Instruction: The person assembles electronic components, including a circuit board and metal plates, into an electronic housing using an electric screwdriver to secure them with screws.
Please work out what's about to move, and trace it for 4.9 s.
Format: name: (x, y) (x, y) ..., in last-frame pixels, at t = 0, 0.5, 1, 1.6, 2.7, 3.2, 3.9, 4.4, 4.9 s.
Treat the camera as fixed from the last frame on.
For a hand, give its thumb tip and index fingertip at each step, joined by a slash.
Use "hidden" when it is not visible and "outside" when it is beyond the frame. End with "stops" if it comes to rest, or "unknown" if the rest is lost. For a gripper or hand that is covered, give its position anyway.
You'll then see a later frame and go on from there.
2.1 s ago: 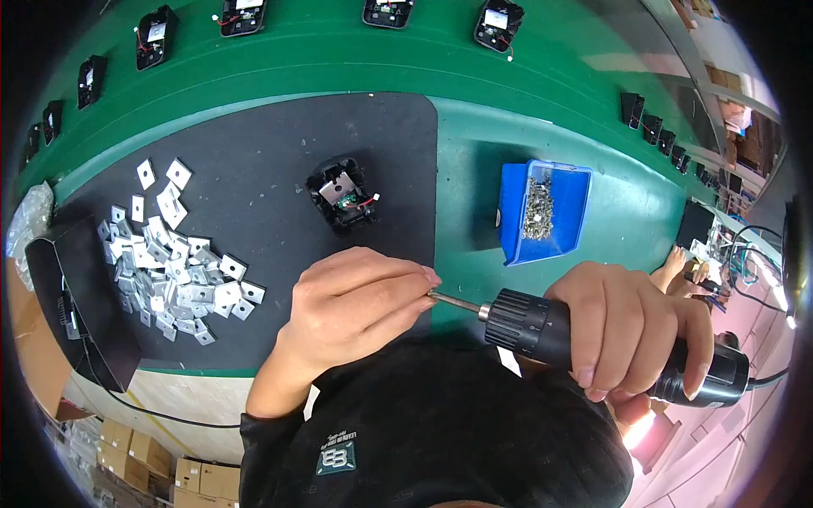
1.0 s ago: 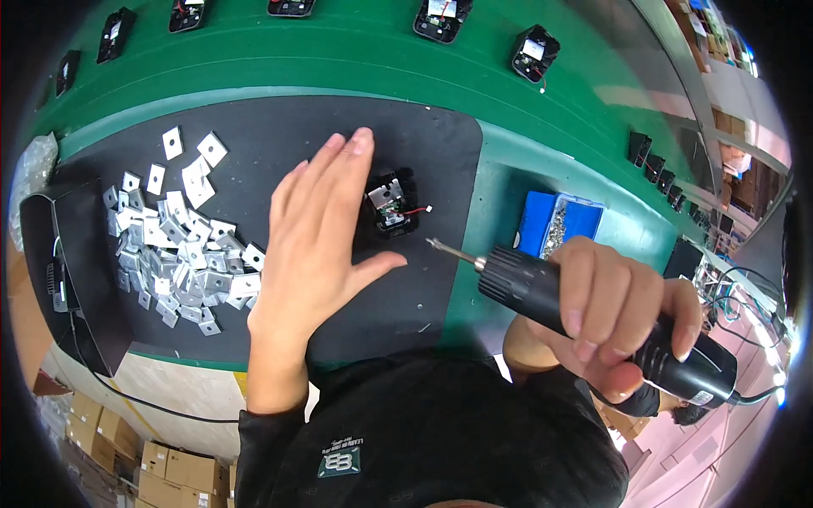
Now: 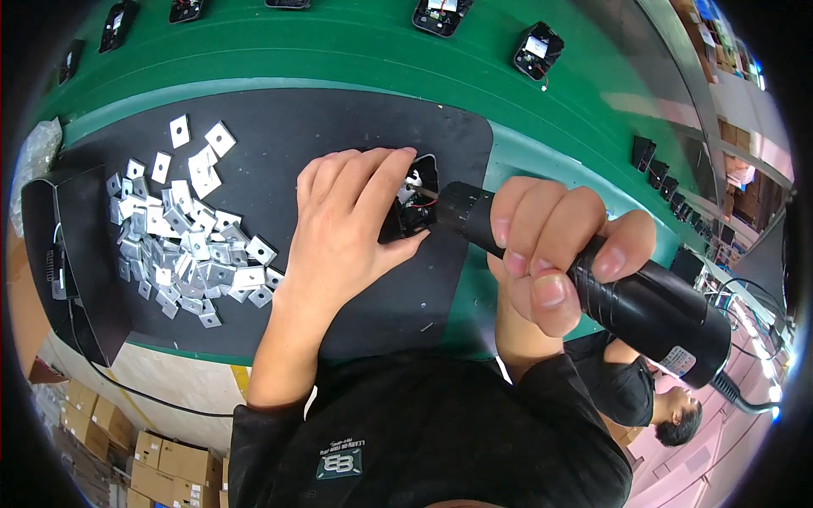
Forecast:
black electric screwdriver: (591, 273) (578, 283) (580, 275) (582, 289) (656, 416) (670, 382) (688, 321) (656, 272) (652, 291)
black electronic housing: (409, 198) (409, 198) (408, 197) (406, 195) (581, 88) (561, 66) stops
black electronic housing: (643, 152) (643, 152) (643, 152) (643, 152) (643, 152) (643, 152) (389, 226) (375, 222) (375, 222)
left hand: (408, 231)/(409, 154) (407, 234)/(410, 155) (407, 235)/(409, 153) (404, 225)/(415, 151) (561, 113)/(588, 63) (612, 154)/(651, 128) (359, 252)/(374, 171) (249, 287)/(234, 265) (272, 293)/(263, 269)
right hand: (524, 287)/(617, 264) (523, 314)/(634, 288) (530, 307)/(638, 279) (495, 280)/(582, 270) (674, 468)/(680, 501) unknown

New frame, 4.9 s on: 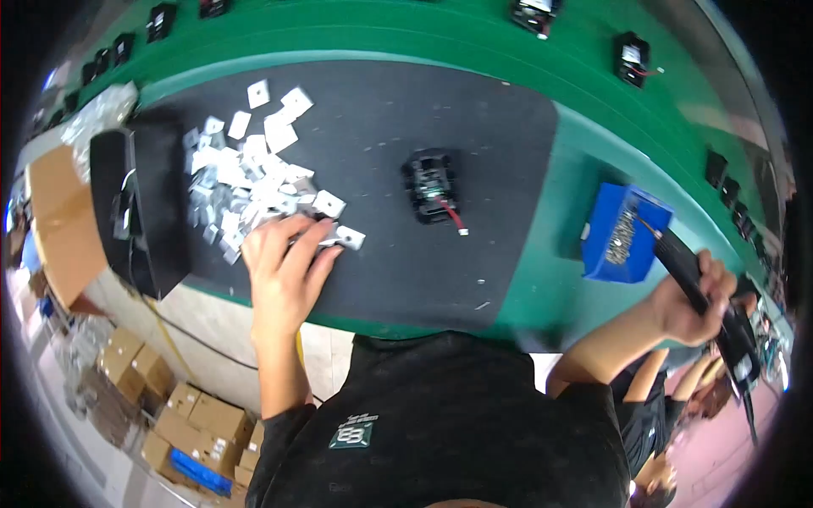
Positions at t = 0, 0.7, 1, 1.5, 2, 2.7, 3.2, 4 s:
black electric screwdriver: (706, 298) (701, 303) (700, 311) (697, 334) (692, 355) (676, 390) (664, 398) (644, 348)
square metal plate with hole: hidden (336, 225) (383, 214) (408, 181) (415, 179) (426, 176) stops
left hand: (329, 255)/(323, 230) (330, 238)/(328, 223) (373, 222)/(368, 205) (404, 187)/(403, 163) (530, 258)/(551, 209) (568, 300)/(578, 280) (541, 317)/(546, 288) (424, 235)/(417, 143)
right hand: (715, 302)/(745, 295) (712, 317)/(741, 316) (710, 322)/(741, 311) (706, 366)/(736, 361) (699, 400)/(739, 386) (675, 452)/(724, 433) (662, 461)/(725, 440) (630, 409)/(719, 360)

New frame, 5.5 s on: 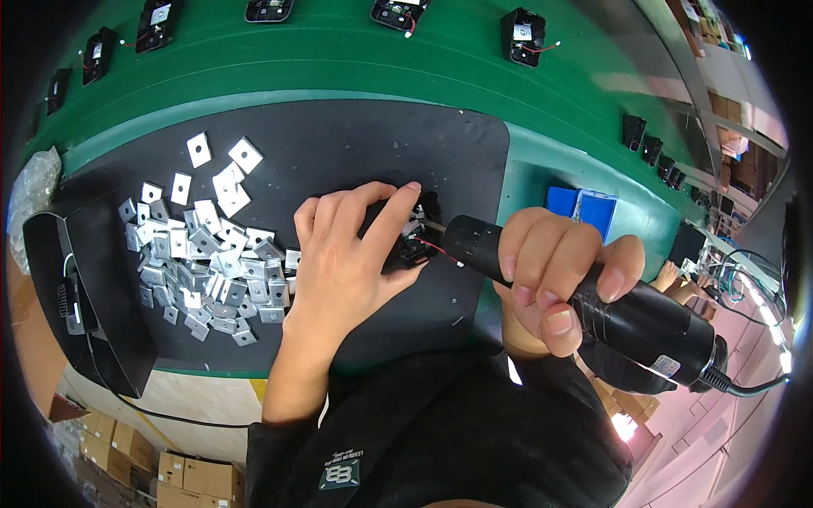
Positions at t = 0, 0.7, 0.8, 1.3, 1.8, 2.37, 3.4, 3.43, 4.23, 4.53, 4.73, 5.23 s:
black electric screwdriver: (584, 295) (604, 318) (606, 323) (604, 332) (584, 308) (576, 304) (582, 302) (584, 306) (681, 274) (675, 255) (665, 241) (663, 246)
black electronic housing: (406, 232) (412, 234) (412, 234) (412, 234) (407, 235) (410, 236) (373, 179) (369, 175) (536, 75) (543, 66) stops
black electronic housing: (633, 132) (633, 132) (633, 132) (633, 132) (633, 132) (633, 132) (633, 132) (633, 132) (633, 132) (633, 132) (612, 113) (523, 169)
square metal plate with hole: (412, 224) (407, 224) hidden hidden hidden hidden (373, 165) (369, 161) (536, 68) (543, 61) stops
left hand: (408, 259)/(414, 190) (422, 277)/(413, 235) (417, 274)/(413, 242) (414, 282)/(413, 248) (411, 268)/(417, 199) (412, 265)/(424, 199) (375, 212)/(377, 143) (372, 208)/(373, 139) (527, 105)/(560, 53) (574, 118)/(626, 70) (591, 129)/(624, 86) (482, 186)/(542, 117)
right hand: (539, 323)/(617, 283) (611, 376)/(681, 336) (615, 383)/(683, 344) (604, 393)/(684, 349) (537, 339)/(623, 304) (525, 336)/(600, 307) (539, 325)/(568, 290) (545, 328)/(574, 294) (664, 280)/(672, 236) (652, 238)/(667, 213) (639, 221)/(660, 200) (639, 216)/(665, 204)

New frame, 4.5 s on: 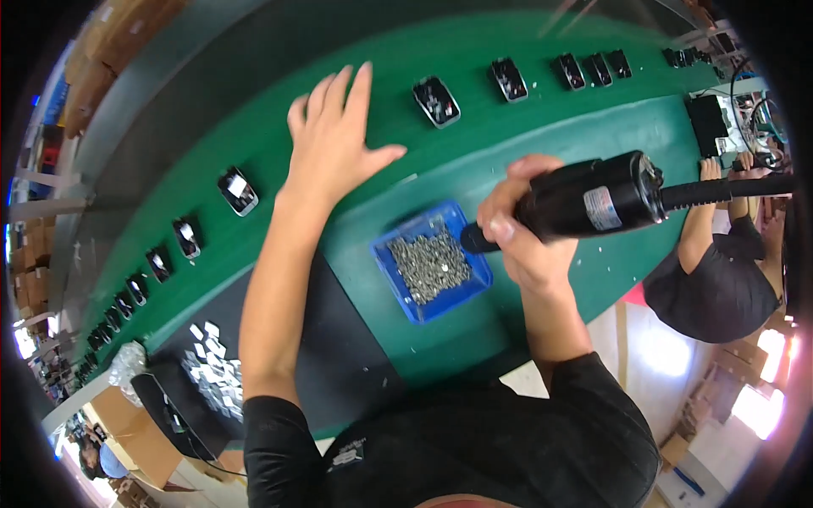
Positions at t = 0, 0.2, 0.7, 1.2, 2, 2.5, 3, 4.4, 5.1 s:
black electric screwdriver: (565, 203) (536, 197) (529, 209) (510, 244) (541, 277) (556, 271) (546, 289) (405, 392) (380, 402)
black electronic housing: (436, 102) (432, 101) (305, 273) (289, 325) stops
square metal plate with hole: hidden hidden hidden hidden (273, 365) (290, 364) (282, 334) (287, 322) (287, 322)
left hand: (395, 151)/(372, 70) (440, 131)/(420, 65) (318, 289)/(285, 233) (290, 374)/(249, 346) (283, 366)/(270, 365) (296, 374)/(281, 366) (285, 343)/(273, 339) (371, 381)/(354, 362) (374, 397)/(350, 378)
right hand: (483, 223)/(506, 163) (463, 214)/(489, 156) (463, 206)/(495, 156) (476, 229)/(512, 171) (549, 278)/(580, 213) (559, 276)/(589, 217) (553, 300)/(592, 240) (422, 457)/(447, 404) (396, 460)/(398, 411)

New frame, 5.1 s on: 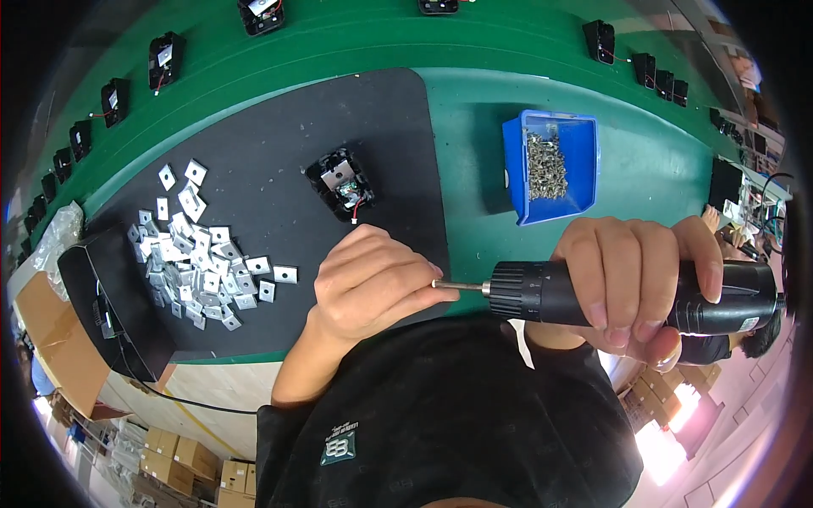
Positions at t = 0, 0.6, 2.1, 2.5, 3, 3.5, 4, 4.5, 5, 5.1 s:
black electric screwdriver: (625, 296) (609, 282) (466, 227) (660, 272) (660, 182) (670, 183) (674, 253) (683, 233) (687, 279) (682, 281)
black electronic housing: (340, 183) (340, 183) (359, 196) (347, 190) (532, 30) (519, 21) outside stops
black electronic housing: (600, 41) (600, 41) (600, 41) (600, 41) (600, 41) (600, 41) (460, 94) (302, 199) stops
square metal plate with hole: (338, 174) (338, 174) (354, 180) (343, 172) (523, 23) (503, 10) outside outside stops
left hand: (455, 304)/(430, 273) (443, 305)/(404, 254) (374, 229)/(343, 163) (352, 218)/(326, 151) (505, 70)/outside (504, 51)/outside (581, 48)/(571, 28) (321, 229)/(293, 160) (203, 193)/(198, 171) (202, 199)/(193, 191)
right hand: (654, 369)/(711, 292) (637, 362)/(709, 274) (394, 271)/(443, 232) (637, 318)/(710, 302) (623, 185)/(677, 154) (650, 203)/(704, 188) (674, 286)/(715, 270) (701, 259)/(731, 228) (696, 311)/(736, 280) (692, 310)/(736, 280)

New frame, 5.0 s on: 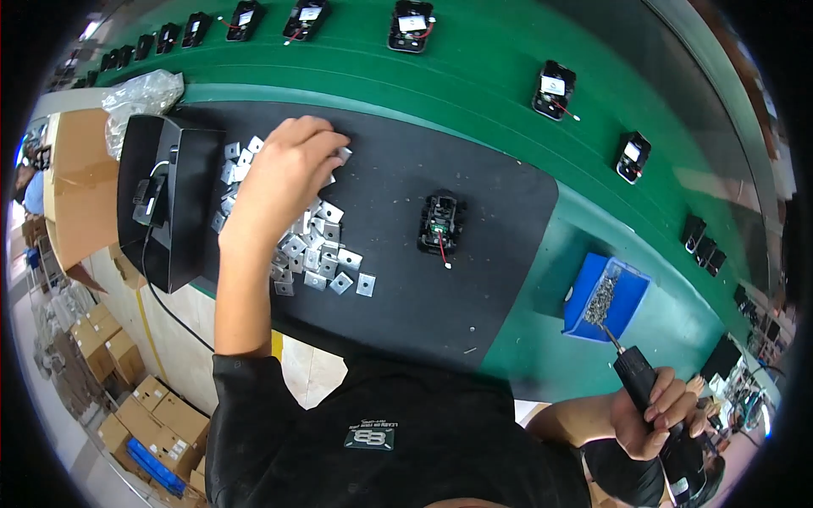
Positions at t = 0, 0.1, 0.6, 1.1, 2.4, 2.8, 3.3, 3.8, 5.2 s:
black electric screwdriver: (661, 417) (657, 416) (640, 414) (631, 401) (621, 416) (616, 424) (604, 438) (595, 438) (571, 315)
black electronic housing: (441, 224) (441, 224) (441, 224) (441, 224) (441, 224) (441, 224) (441, 224) (441, 224) (447, 247)
square metal plate with hole: (342, 155) (334, 161) (440, 229) (440, 227) (448, 232) (448, 232) (448, 232) (448, 232) (451, 243)
left hand: (332, 163)/(340, 142) (328, 168)/(326, 157) (431, 234)/(423, 224) (439, 233)/(442, 207) (493, 358)/(502, 333) (487, 387)/(494, 345) (478, 392)/(485, 352) (468, 368)/(465, 358) (436, 279)/(459, 215)
right hand: (659, 439)/(694, 428) (656, 437)/(693, 428) (614, 444)/(668, 426) (601, 423)/(653, 404) (619, 472)/(675, 453) (625, 486)/(673, 458) outside/(655, 484) outside/(645, 493) (510, 331)/(584, 313)

